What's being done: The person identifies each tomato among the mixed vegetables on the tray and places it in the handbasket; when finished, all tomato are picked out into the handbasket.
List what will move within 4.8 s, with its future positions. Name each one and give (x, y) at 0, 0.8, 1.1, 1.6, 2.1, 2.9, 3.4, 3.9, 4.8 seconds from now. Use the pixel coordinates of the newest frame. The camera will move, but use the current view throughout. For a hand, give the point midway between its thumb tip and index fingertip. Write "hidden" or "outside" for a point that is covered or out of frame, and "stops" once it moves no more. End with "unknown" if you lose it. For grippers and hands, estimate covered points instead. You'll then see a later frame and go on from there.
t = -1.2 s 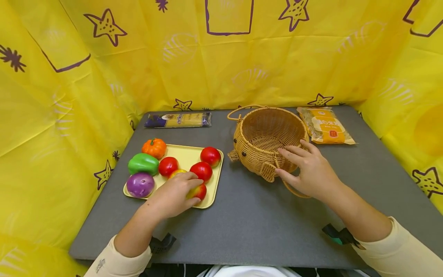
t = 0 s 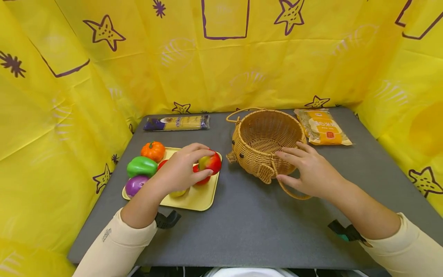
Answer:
red-green tomato: (210, 163) (246, 127) (255, 127) (262, 138) (279, 140) stops
red tomato: (211, 159) (211, 159) (211, 159) (211, 159) (211, 159) (211, 159) (212, 157) (210, 156) (217, 130)
left hand: (211, 165) (246, 126) (255, 126) (262, 135) (245, 128) (214, 153) (213, 159) (212, 158) (219, 129)

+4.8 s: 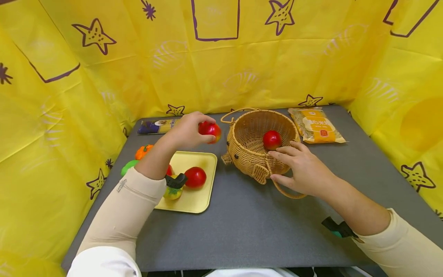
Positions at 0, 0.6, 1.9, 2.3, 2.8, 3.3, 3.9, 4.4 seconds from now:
red tomato: (210, 132) (239, 121) (245, 147) stops
red tomato: (195, 178) (195, 178) (195, 178) (195, 178) (195, 178) (195, 176) (198, 170) (206, 149)
left hand: (212, 131) (243, 119) (247, 141) (222, 156) (199, 177) (196, 179) (199, 174) (208, 151)

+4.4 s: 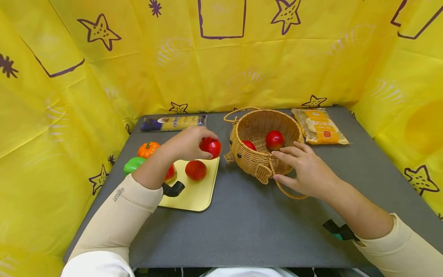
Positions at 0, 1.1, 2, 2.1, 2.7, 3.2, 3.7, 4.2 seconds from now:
red tomato: (210, 147) (254, 130) (272, 151) stops
red-yellow tomato: (196, 170) (196, 170) (196, 170) (196, 170) (196, 170) (198, 170) (203, 160) (216, 137)
left hand: (212, 150) (257, 129) (244, 134) (236, 137) (204, 165) (200, 172) (205, 163) (218, 139)

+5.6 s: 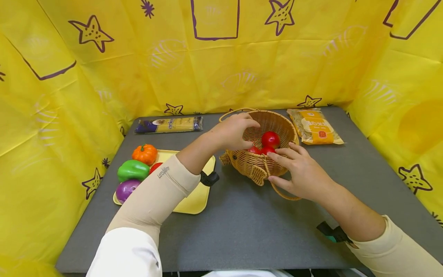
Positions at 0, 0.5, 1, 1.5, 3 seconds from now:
red tomato: (156, 168) (156, 168) (156, 168) (159, 172) (213, 128)
left hand: (254, 136) (214, 140) (176, 158) (163, 173) (218, 129)

